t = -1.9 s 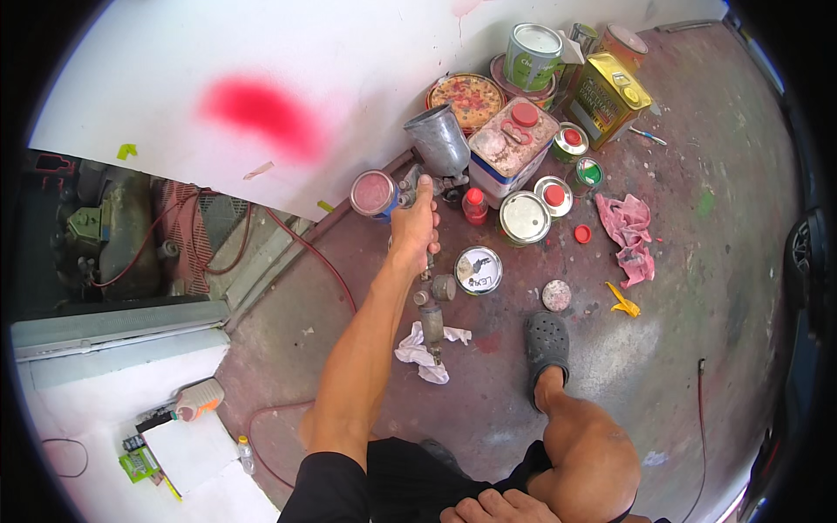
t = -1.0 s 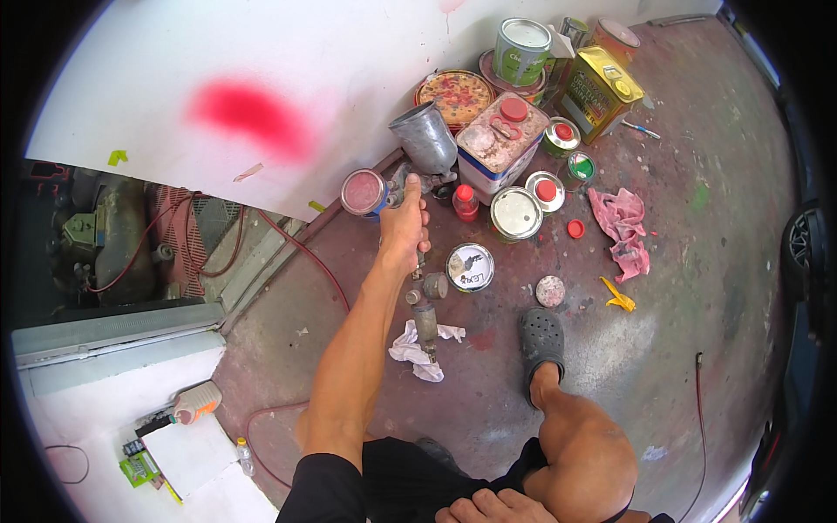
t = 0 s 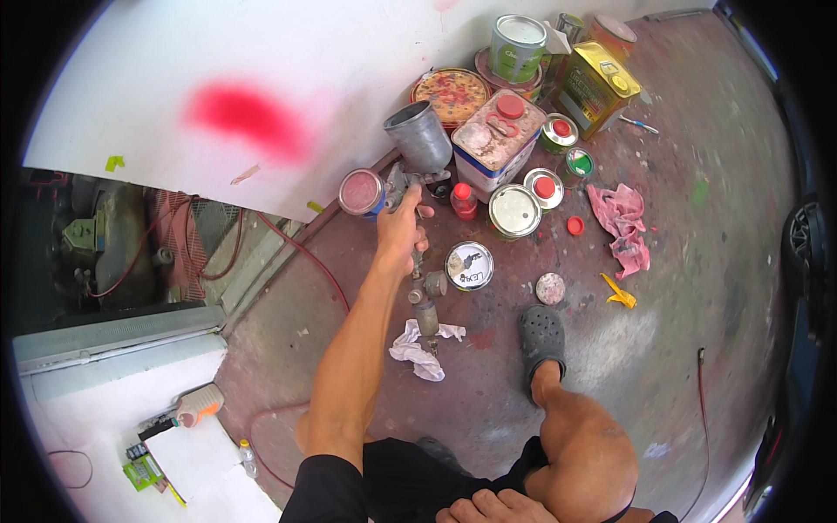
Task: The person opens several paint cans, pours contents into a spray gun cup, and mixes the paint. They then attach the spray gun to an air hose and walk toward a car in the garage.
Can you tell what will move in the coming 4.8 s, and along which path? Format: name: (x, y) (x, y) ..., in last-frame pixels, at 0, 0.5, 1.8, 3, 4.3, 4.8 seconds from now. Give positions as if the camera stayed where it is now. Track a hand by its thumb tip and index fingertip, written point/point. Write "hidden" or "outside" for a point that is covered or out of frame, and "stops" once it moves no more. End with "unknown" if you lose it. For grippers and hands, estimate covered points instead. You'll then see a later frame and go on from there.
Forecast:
metal spray gun with cup: (408, 175) (372, 210) (386, 184) (382, 183) (542, 329) (394, 406)
pink rag: (620, 226) (620, 226) (620, 226) (620, 226) (611, 289) (624, 233)
left hand: (415, 185)/(418, 201) (377, 235)/(359, 213) (355, 199)/(372, 171) (336, 197)/(359, 167) (522, 364)/(520, 328) (417, 410)/(404, 395)
right hand: outside/(455, 522) outside outside (639, 337)/(640, 327) (629, 296)/(622, 286) (470, 346)/(460, 310)

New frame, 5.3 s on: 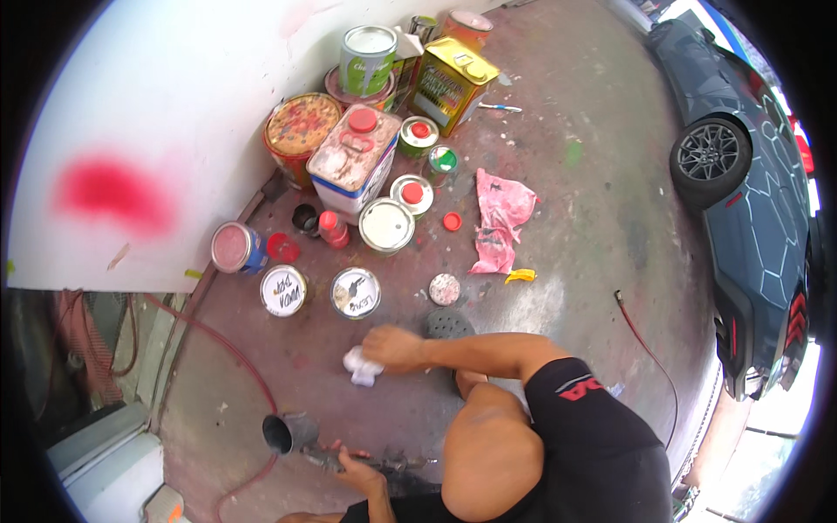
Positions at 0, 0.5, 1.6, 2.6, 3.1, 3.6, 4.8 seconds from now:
metal spray gun with cup: (319, 454) (341, 400) (334, 390) (336, 378) stops
crumpled white rag: (362, 365) (402, 332) (399, 307) stops
green can with plain silver lid: (387, 226) (387, 226) (387, 226) (387, 226) (383, 229) (399, 246) (405, 239)
left hand: (340, 447)/(329, 441) (358, 397)/(343, 398) (348, 387)/(334, 391) (370, 408)/(323, 416) (435, 279)/(387, 273) (443, 250)/(391, 255) (441, 320)/(413, 310)
right hand: (381, 369)/(371, 357) (423, 324)/(433, 298) (419, 292)/(424, 264) (413, 220)/(423, 190) (387, 255)/(376, 206) (389, 258)/(387, 220) (406, 238)/(417, 215)

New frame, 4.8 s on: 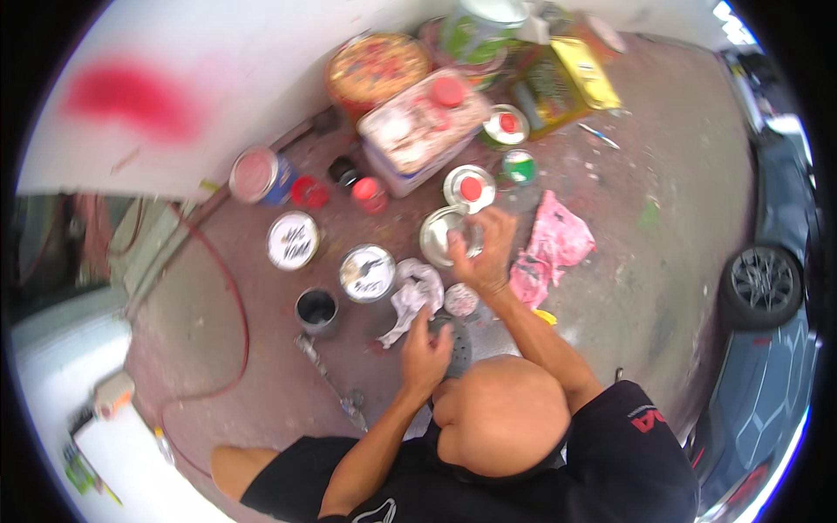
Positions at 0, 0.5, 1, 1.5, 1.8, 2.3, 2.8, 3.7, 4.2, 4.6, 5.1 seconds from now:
left hand: (448, 330)/(425, 307) (411, 339)/(399, 319) (370, 309)/(370, 309) unknown
right hand: (448, 237)/(468, 218) (503, 278)/(515, 267) (532, 315)/(518, 314) (540, 477)/(599, 415) outside/(526, 495) outside outside outside outside outside outside

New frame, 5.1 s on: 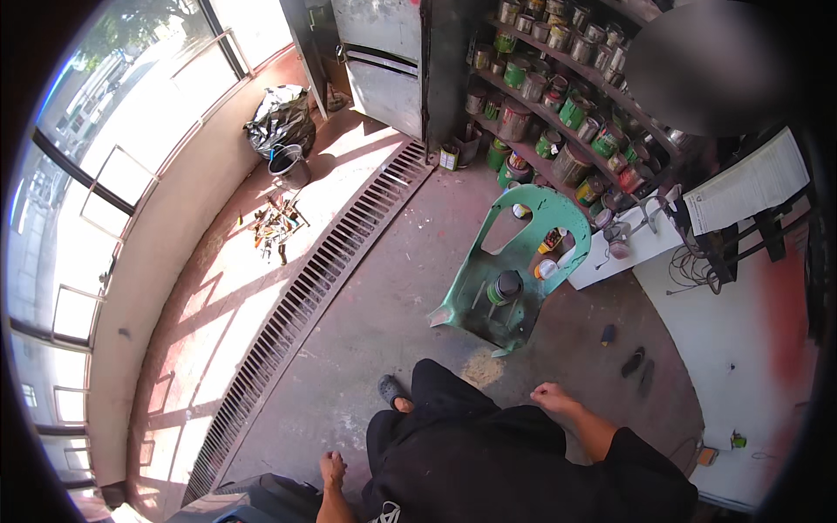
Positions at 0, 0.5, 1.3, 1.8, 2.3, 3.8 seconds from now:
flat metal mixing stick: hidden hidden hidden hidden (430, 146) (490, 368)
left hand: (336, 453)/(340, 455) (305, 242)/(302, 250) (431, 141)/(427, 141) (426, 148)/(426, 146) (415, 134)/(418, 133) (478, 361)/(476, 361)
right hand: (531, 395)/(536, 394) (474, 352)/(476, 361) (273, 241)/(266, 252) (267, 220)/(257, 225) (300, 212)/(293, 218) (281, 349)/(278, 344)

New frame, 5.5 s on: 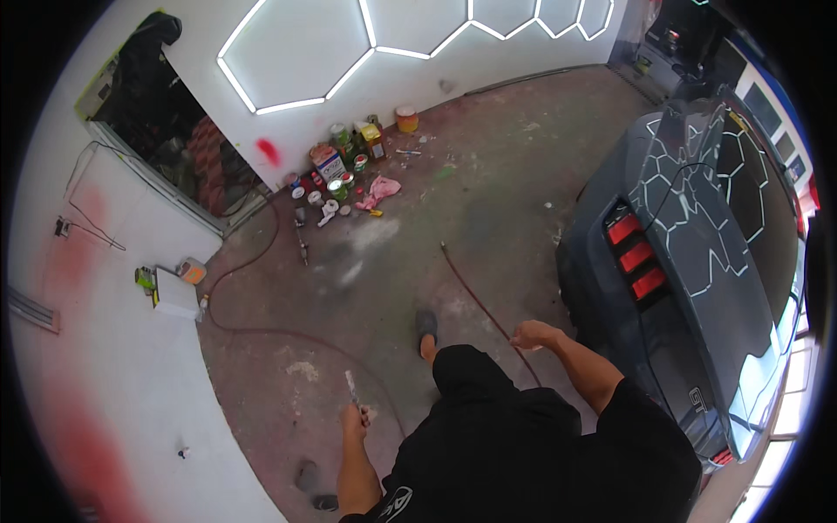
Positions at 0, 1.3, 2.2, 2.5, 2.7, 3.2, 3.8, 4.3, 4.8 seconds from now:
pink rag: (379, 191) (379, 191) (377, 196) (376, 206) (372, 204) (376, 206) (379, 222) (380, 191) (379, 194)
flat metal mixing stick: (353, 392) (304, 211) (346, 217) (355, 208) (372, 209) (370, 216) (346, 219) stops
yellow tape scrap: (375, 213) (375, 213) (375, 213) (375, 213) (375, 213) (375, 213) (375, 213) (373, 186) (370, 189)
left hand: (356, 411)/(361, 413) (296, 219)/(300, 221) (342, 225)/(343, 227) (353, 216)/(356, 218) (366, 214)/(369, 219) (365, 219)/(366, 224) (339, 225)/(342, 230) stops
right hand: (508, 345)/(520, 346) (382, 240)/(393, 247) (368, 219)/(378, 201) (374, 212)/(377, 216) (374, 209)/(370, 218) (384, 204)/(378, 211) (376, 229)/(383, 227) (383, 188)/(384, 195) (367, 210)/(367, 218)

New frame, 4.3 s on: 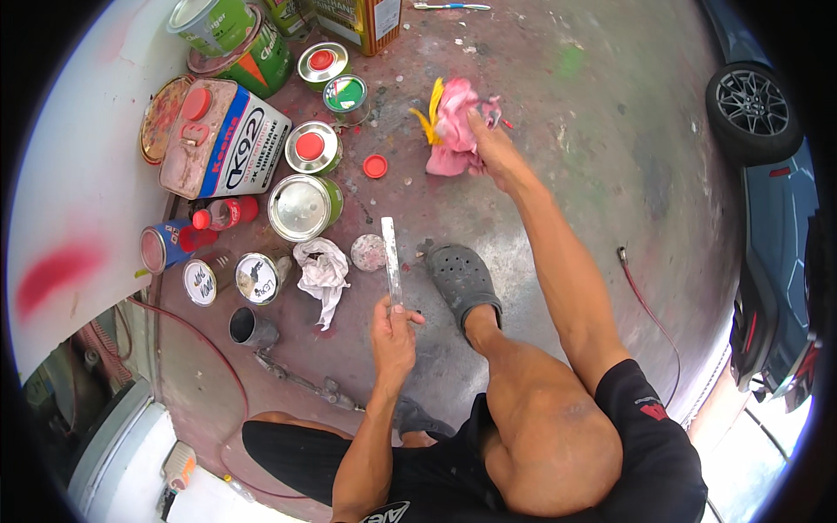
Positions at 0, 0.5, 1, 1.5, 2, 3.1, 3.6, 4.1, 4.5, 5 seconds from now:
small paint can (Lexus): (262, 277) (262, 277) (262, 277) (261, 300) (406, 225) (411, 225) (401, 228) stops
round can lid labelled Lexus: (256, 278) (256, 278) (256, 278) (256, 299) (406, 223) (411, 221) (401, 224) (403, 223) (408, 207) (437, 179)
flat metal mixing stick: (392, 267) (391, 264) (337, 369) (297, 413) (350, 286) (373, 218) (376, 232) (379, 234) (359, 302) (290, 249)
yellow tape scrap: (430, 115) (418, 128) stops
left hand: (395, 305)/(401, 302) (400, 304)/(404, 297) (362, 384)/(342, 366) (305, 403)/(315, 399) (349, 299)/(362, 298) (369, 220)/(371, 224) (375, 235)/(378, 244) (376, 233)/(379, 241) (333, 265)/(347, 276) (241, 286)/(254, 276)
right hand: (467, 115)/(458, 131) (442, 206)/(439, 218) (344, 284)/(330, 247) (286, 311)/(235, 275) (417, 255)/(401, 185) (424, 203)/(407, 190) (409, 244)/(405, 197) (410, 252)/(405, 197) (409, 222)/(406, 195) (462, 160)/(431, 154)

